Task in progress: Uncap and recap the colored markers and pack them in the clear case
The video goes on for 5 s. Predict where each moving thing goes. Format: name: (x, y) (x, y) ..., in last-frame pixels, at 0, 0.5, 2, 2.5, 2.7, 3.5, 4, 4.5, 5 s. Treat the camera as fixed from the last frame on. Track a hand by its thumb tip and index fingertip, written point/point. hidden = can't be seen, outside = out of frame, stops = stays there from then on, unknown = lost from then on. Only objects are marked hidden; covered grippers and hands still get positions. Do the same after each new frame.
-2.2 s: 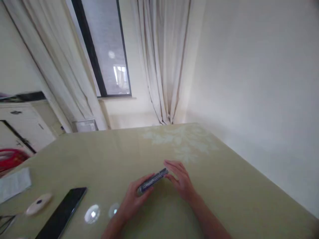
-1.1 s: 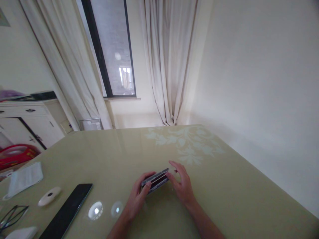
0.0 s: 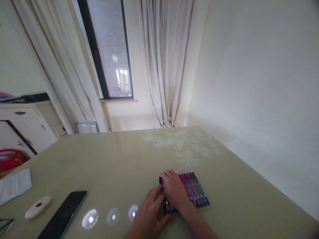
black marker: (163, 197) (165, 196) (133, 176) (129, 186) stops
pink marker: (167, 202) (168, 193) (136, 176) (133, 186) stops
light blue marker: (171, 202) (171, 202) (171, 202) (171, 202) (171, 196) (161, 188) (141, 179) (139, 177) (136, 181)
yellow marker: (175, 204) (175, 204) (175, 204) (175, 204) (174, 198) (161, 195) (142, 180) (141, 178) (140, 177)
left hand: (168, 218)/(168, 195) (166, 216)/(161, 181) (143, 188)/(145, 177) (168, 218)/(166, 191) (168, 217)/(166, 188) (155, 196)/(158, 181) (131, 192)/(140, 176) (132, 187)/(139, 174) (134, 183)/(140, 172)
right hand: (164, 180)/(158, 180) (164, 173)/(162, 175) (168, 175)/(166, 178) (164, 176)/(164, 177) (167, 173)/(168, 175) (163, 179)/(161, 186) (171, 173)/(169, 179) (170, 175)/(168, 176) (168, 175)/(168, 175)

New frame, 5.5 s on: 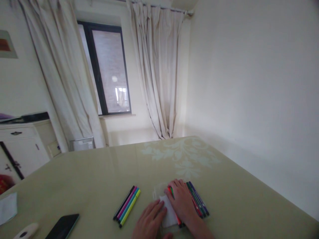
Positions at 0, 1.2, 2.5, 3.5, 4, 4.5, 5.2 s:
orange marker: (174, 206) (161, 206) (135, 198) (127, 209) stops
bright green marker: hidden (166, 206) (137, 201) (128, 213) stops
magenta marker: (183, 206) (183, 206) (183, 206) (183, 206) (187, 205) (175, 208) (144, 198)
brown marker: (187, 202) (187, 202) hidden hidden (191, 211) (178, 214) (146, 200)
left hand: (166, 234)/(167, 209) (153, 217)/(162, 196) (132, 205)/(132, 190) (168, 230)/(171, 210) (168, 229)/(172, 210) (173, 231)/(168, 198) (134, 213)/(140, 200)
right hand: (167, 189)/(168, 189) (160, 193)/(160, 200) (177, 182)/(178, 187) (175, 183)/(176, 188) (177, 176)/(182, 184) (179, 176)/(181, 190) (183, 176)/(184, 184)

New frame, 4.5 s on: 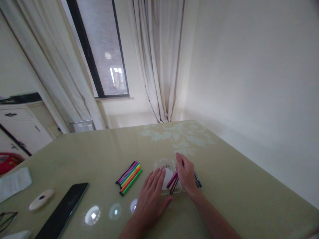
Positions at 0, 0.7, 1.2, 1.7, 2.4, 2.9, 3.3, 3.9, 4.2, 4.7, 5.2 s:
magenta marker: (172, 180) (144, 173) (133, 184) stops
brown marker: (174, 184) (146, 174) (136, 186) stops
dark blue marker: (187, 180) (187, 180) (187, 180) (188, 182) (169, 181) (153, 172) (146, 176) (137, 189) stops
red marker: hidden hidden hidden (192, 186) (173, 185) (155, 176) (148, 179) (140, 191) stops
dark green marker: (188, 171) (188, 171) (188, 171) (188, 171) (188, 171) (188, 171) (188, 171) (188, 171) (183, 161) (184, 162) (190, 171)
left hand: (169, 196)/(166, 173) (136, 183)/(141, 174) (160, 191)/(161, 177) (164, 193)/(167, 182) (168, 191)/(165, 171) (146, 187)/(152, 169) (144, 184)/(143, 177) (162, 192)/(166, 185) (157, 191)/(164, 187) stops
right hand: (177, 155)/(178, 166) (179, 155)/(180, 162) (178, 156)/(181, 164) (177, 154)/(180, 162) (174, 156)/(173, 168) (177, 154)/(173, 156) (179, 157)/(178, 159) (181, 158)/(181, 158) (180, 157)/(181, 158) (181, 157)/(183, 161) (184, 150)/(190, 158)

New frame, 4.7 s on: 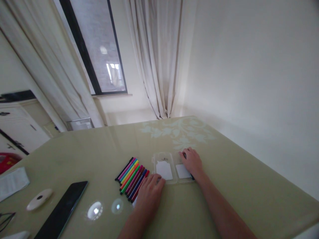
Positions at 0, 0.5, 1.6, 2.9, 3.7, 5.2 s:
clear plastic marker case: (174, 167) (174, 167) (176, 165) (203, 159) (196, 157) (196, 157)
dark green marker: (186, 157) (193, 168) (157, 173) hidden hidden (130, 187)
dark purple marker: hidden (196, 170) (160, 174) hidden hidden (156, 184)
left hand: (156, 187)/(164, 182) (156, 186)/(164, 182) (148, 185)/(154, 168) (148, 182)/(149, 172) (144, 174)/(143, 171) (158, 183)/(161, 182)
right hand: (181, 152)/(183, 156) (185, 146)/(190, 154) (164, 160)/(164, 164) (199, 153)/(197, 149) (183, 151)/(180, 147) (171, 158)/(167, 159)

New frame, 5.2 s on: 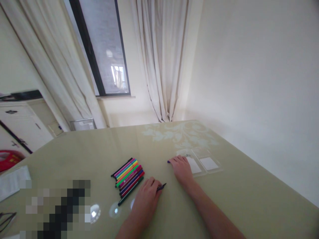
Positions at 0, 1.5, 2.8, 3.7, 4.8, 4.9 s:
dark blue marker: (132, 183) (132, 183) hidden hidden (148, 178) (148, 178)
red marker: (133, 185) (133, 185) (139, 180) (142, 177) hidden hidden
dark green marker: (131, 191) (154, 182) (149, 186) stops
left hand: (159, 188)/(163, 188) (157, 182)/(156, 184) (140, 181)/(140, 182) (145, 175)/(146, 176) (152, 180)/(155, 181) (150, 178)/(152, 179)
right hand: (173, 163)/(169, 163) (162, 175)/(161, 177) (156, 178)/(152, 176) (178, 157)/(175, 159) (156, 179)/(152, 178) (161, 173)/(156, 173)

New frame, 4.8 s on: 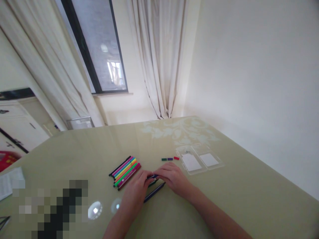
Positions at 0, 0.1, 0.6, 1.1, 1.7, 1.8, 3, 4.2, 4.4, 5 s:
bright green marker: (126, 175) (126, 175) (126, 175) (126, 175) (126, 175) (126, 175) (126, 175) (133, 169) (132, 170) (134, 172)
magenta marker: (129, 176) (129, 176) (129, 176) (129, 176) (129, 176) (129, 176) (148, 175) (137, 178) stops
brown marker: hidden hidden hidden (138, 172) (146, 177) (141, 174) hidden (140, 180) stops
dark blue marker: (148, 177) (147, 177) (141, 178) (142, 182) stops
dark blue marker cap: hidden (158, 173) (164, 163) hidden hidden hidden hidden (165, 162) (165, 162) hidden
brown marker cap: hidden hidden hidden hidden hidden (164, 165) hidden (171, 163) (171, 163) hidden
magenta marker cap: hidden hidden hidden hidden hidden hidden (156, 171) (176, 162) (176, 162) hidden
left hand: (152, 178)/(154, 179) (150, 177)/(151, 177) (145, 176)/(146, 178) (133, 174)/(134, 175) (148, 175)/(151, 176) (142, 171)/(145, 173) (146, 174)/(147, 174) (133, 170)/(133, 171) (130, 173)/(130, 176) (132, 170)/(133, 171)
right hand: (156, 177)/(151, 176) (160, 171)/(156, 171) (167, 163)/(162, 163) (164, 164)/(161, 164) (160, 171)/(157, 172) (166, 163)/(162, 165) (158, 173)/(155, 166) (178, 161)/(177, 163) (177, 160)/(176, 162) (164, 166)/(163, 164)

